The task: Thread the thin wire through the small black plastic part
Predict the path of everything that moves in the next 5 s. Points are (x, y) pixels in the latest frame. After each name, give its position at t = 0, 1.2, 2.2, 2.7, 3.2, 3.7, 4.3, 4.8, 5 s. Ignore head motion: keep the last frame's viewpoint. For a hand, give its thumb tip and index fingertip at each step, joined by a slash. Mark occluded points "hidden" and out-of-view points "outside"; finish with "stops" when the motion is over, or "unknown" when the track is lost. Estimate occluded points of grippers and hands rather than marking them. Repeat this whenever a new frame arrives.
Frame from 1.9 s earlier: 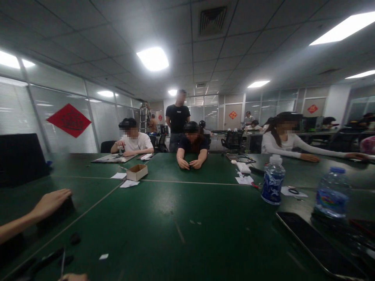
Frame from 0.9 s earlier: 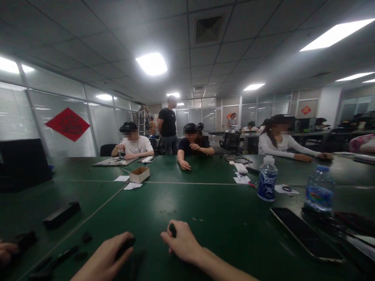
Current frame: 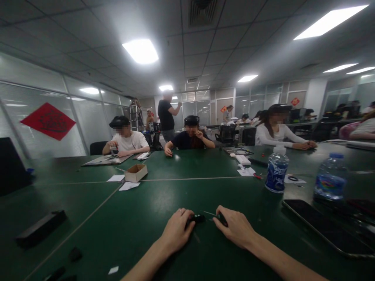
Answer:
thin metal tool with black handle: (221, 219) (219, 224) (221, 224) (219, 226) (220, 223) (217, 224) (217, 229) (215, 228) (213, 228)
right hand: (215, 218)/(217, 220) (213, 223)/(216, 226) (214, 224)/(218, 227) (214, 226)/(215, 227) (213, 223)/(214, 226) (212, 228)/(210, 226) (213, 234)/(208, 225) (214, 231)/(207, 227) (214, 231)/(208, 228)

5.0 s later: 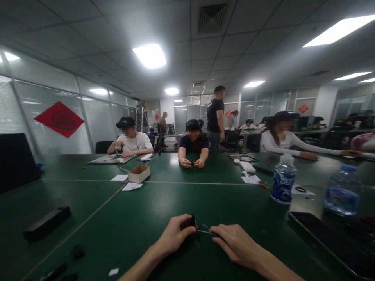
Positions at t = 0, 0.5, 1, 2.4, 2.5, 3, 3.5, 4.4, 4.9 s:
right hand: (217, 239)/(210, 235) (216, 243)/(210, 239) (215, 237)/(211, 235) (213, 235)/(209, 236) (212, 237)/(209, 238) (213, 238)/(210, 239) (212, 238)/(209, 238) (213, 240)/(211, 243) (213, 238)/(210, 239)

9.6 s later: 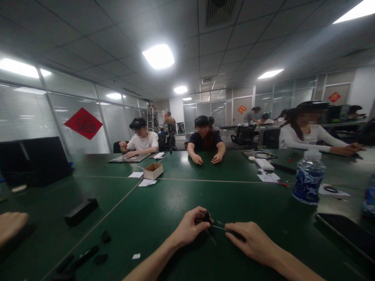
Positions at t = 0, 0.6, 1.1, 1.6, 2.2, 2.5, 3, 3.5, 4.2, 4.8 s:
right hand: (228, 233)/(225, 235) (229, 233)/(225, 235) (229, 229)/(223, 226) (230, 233)/(224, 232) (230, 233)/(225, 231) (229, 232)/(226, 235) stops

